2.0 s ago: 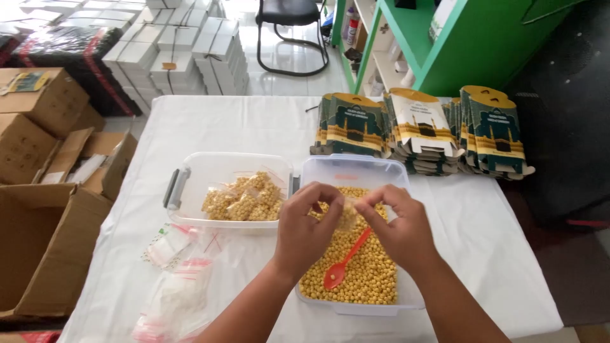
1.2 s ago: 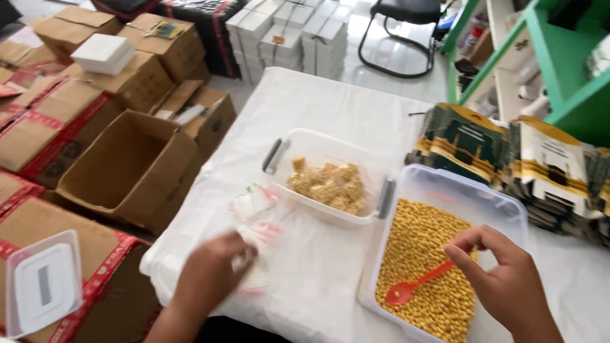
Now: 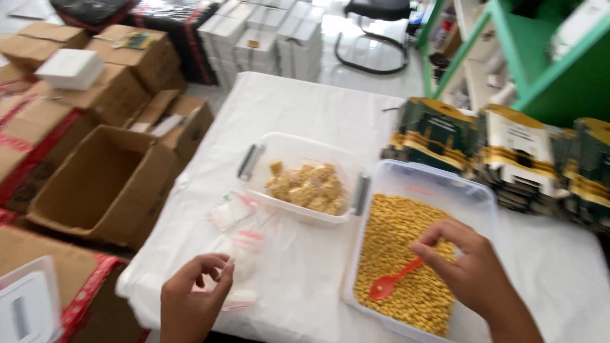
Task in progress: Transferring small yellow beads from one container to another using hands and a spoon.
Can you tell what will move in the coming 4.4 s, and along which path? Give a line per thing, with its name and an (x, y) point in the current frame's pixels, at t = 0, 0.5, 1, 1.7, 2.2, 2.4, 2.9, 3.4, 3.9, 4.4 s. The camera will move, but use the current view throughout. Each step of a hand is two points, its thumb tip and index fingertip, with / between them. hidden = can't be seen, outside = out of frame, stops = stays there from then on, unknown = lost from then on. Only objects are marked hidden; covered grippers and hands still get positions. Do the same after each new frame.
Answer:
small clear zip bag: (229, 264) (443, 234) (439, 217) (446, 227) (452, 223) (453, 218) (440, 216) (441, 234) (447, 234) (443, 239)
left hand: (230, 265)/(224, 274) (444, 227)/(444, 225) (436, 214)/(436, 219) (452, 237)/(443, 231) (439, 225)/(443, 224) (438, 222)/(440, 223) (436, 218)/(434, 222) (440, 237)/(441, 236) (435, 243)/(454, 230) (426, 249)/(451, 227)
right hand: (413, 246)/(424, 255) (447, 233)/(447, 226) (439, 230)/(439, 243) (442, 229)/(442, 241) (435, 231)/(440, 245) (436, 232)/(441, 245) (445, 226)/(447, 242) (431, 232)/(434, 244) (436, 231)/(433, 235) (439, 232)/(437, 241)

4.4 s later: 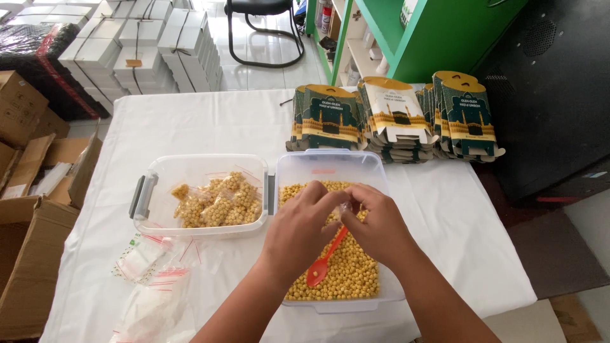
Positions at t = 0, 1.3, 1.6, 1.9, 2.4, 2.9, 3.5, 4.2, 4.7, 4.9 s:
red plastic spoon: (326, 258) (326, 258) (326, 258) (319, 262) (319, 265) (335, 275) (379, 210) (369, 203) (340, 266) (356, 239)
small clear zip bag: (342, 209) (337, 206) (328, 198) (325, 196) (320, 190) (325, 196) (331, 210) (325, 205) (327, 199) (325, 207)
left hand: (333, 222)/(345, 196) (338, 216)/(342, 192) (332, 213)/(329, 187) (331, 209)/(323, 182) (332, 203)/(323, 173) (334, 210)/(328, 178) (339, 223)/(335, 198) (337, 215)/(330, 192) (339, 206)/(326, 189) (339, 213)/(328, 195)
right hand: (337, 204)/(338, 212) (389, 190)/(364, 191) (351, 231)/(350, 241) (338, 246)/(340, 251) (328, 254)/(332, 261) (340, 267)/(343, 268) (387, 192)/(385, 205) (389, 188)/(395, 199) (347, 257)/(350, 264) (361, 233)/(363, 237)

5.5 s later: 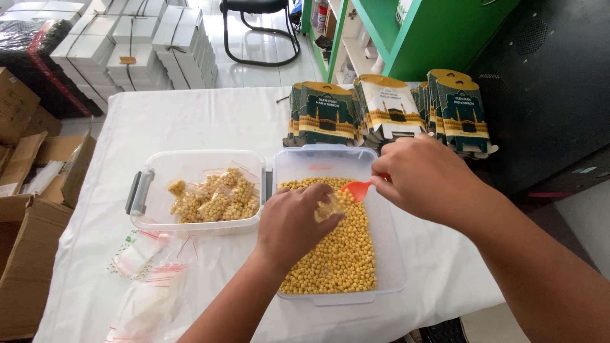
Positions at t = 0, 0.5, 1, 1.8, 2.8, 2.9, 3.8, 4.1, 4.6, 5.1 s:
red plastic spoon: (366, 186) (368, 183) (340, 237) (367, 227) (371, 181) (357, 210) (362, 230) (380, 182) (352, 184) (348, 224)
small clear zip bag: (329, 206) (324, 202) (322, 184) (324, 200) (320, 196) (319, 189) (323, 200) (328, 202) (326, 200) (324, 184)
left hand: (337, 218)/(329, 194) (334, 211)/(327, 190) (333, 195)/(322, 167) (334, 211)/(331, 188) (330, 198)/(321, 184) (329, 193)/(320, 175) (333, 207)/(327, 186) (335, 211)/(330, 188) (333, 210)/(328, 187) (333, 193)/(324, 171)
right hand: (372, 178)/(381, 184) (379, 174)/(386, 182) (347, 231)/(353, 234) (371, 218)/(364, 223) (386, 177)/(400, 190) (378, 203)/(382, 208) (370, 222)/(369, 225) (391, 178)/(394, 182) (372, 174)/(382, 182) (362, 211)/(368, 214)

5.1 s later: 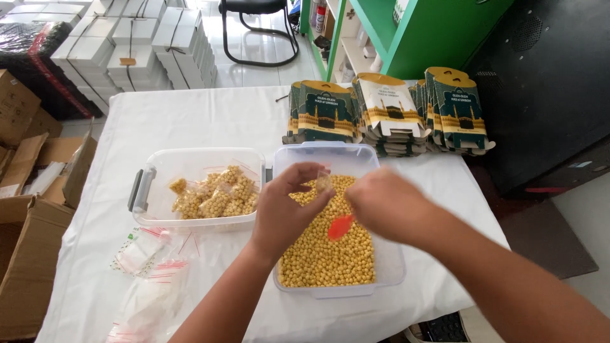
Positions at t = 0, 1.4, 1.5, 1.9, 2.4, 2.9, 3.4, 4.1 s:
red plastic spoon: (347, 221) (367, 186) (365, 184) (371, 186) (338, 238) (323, 240) stops
small clear zip bag: (323, 182) (328, 206) (328, 205) (327, 202) (325, 191) (328, 189) (329, 198) (330, 201)
left hand: (332, 190)/(323, 169) (332, 216)/(328, 194) (332, 216)/(328, 193) (331, 214)/(326, 192) (333, 198)/(322, 182) (321, 184)/(322, 182) (321, 184)/(321, 184) (328, 191)/(330, 191)
right hand: (361, 208)/(367, 212) (378, 181)/(385, 189) (374, 177)/(381, 185) (385, 181)/(391, 187) (335, 233)/(347, 214) (319, 202)/(324, 195) (341, 184)/(339, 190) (333, 190)/(335, 194)

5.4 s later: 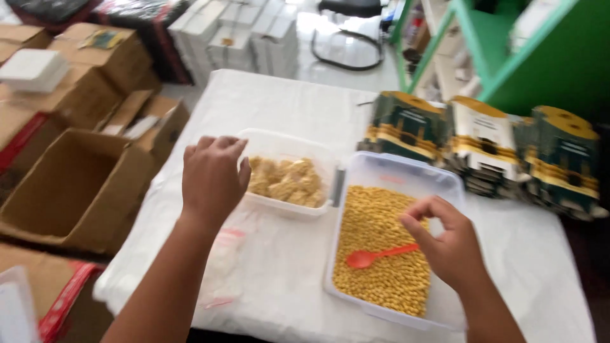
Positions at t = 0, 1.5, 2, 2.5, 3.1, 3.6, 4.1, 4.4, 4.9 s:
small clear zip bag: hidden (226, 238) (414, 205) (420, 200) (415, 206) (418, 208) (413, 213) (415, 214) (414, 219)
left hand: (245, 160)/(246, 142) (220, 234)/(225, 230) (411, 200)/(419, 196) (421, 212)/(418, 205) (412, 204)/(413, 204) (413, 204)/(412, 209) (414, 217)/(404, 221) (414, 214)/(404, 222) (411, 231)/(426, 209)
right hand: (403, 217)/(409, 225) (395, 227)/(404, 236) (412, 213)/(410, 212) (419, 208)/(421, 223) (411, 210)/(414, 222) (424, 207)/(426, 218) (412, 209)/(409, 217) (411, 212)/(412, 218) (417, 215)/(418, 227)

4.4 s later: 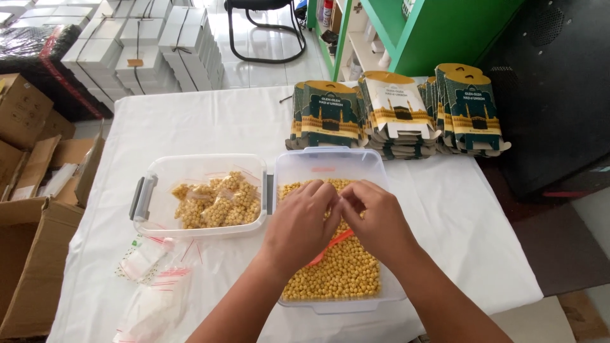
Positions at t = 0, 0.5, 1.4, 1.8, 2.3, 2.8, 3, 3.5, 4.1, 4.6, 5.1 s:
red plastic spoon: (329, 245) (329, 245) (329, 245) (335, 265) (321, 268) (352, 247) (378, 205) (364, 185) (328, 262) (357, 236) (369, 194)
small clear zip bag: (339, 201) (341, 206) (324, 192) (328, 194) (324, 193) (323, 200) (327, 204) (330, 205) (324, 194) (325, 200) (334, 211)
left hand: (337, 202)/(331, 212) (341, 217)/(347, 193) (334, 199)/(329, 180) (332, 203)/(327, 186) (332, 201)/(326, 183) (333, 204)/(326, 191) (334, 207)/(329, 192) (333, 212)/(329, 196) (330, 200)/(323, 182) (332, 207)/(325, 189) (339, 219)/(335, 198)
right hand: (335, 201)/(338, 205) (343, 200)/(347, 212) (352, 228)/(344, 236) (346, 252)/(352, 255) (347, 258)/(343, 259) (359, 239)/(352, 243) (387, 197)/(381, 203) (371, 177)/(380, 182) (343, 251)/(350, 254) (365, 232)/(369, 235) (379, 185)/(395, 201)

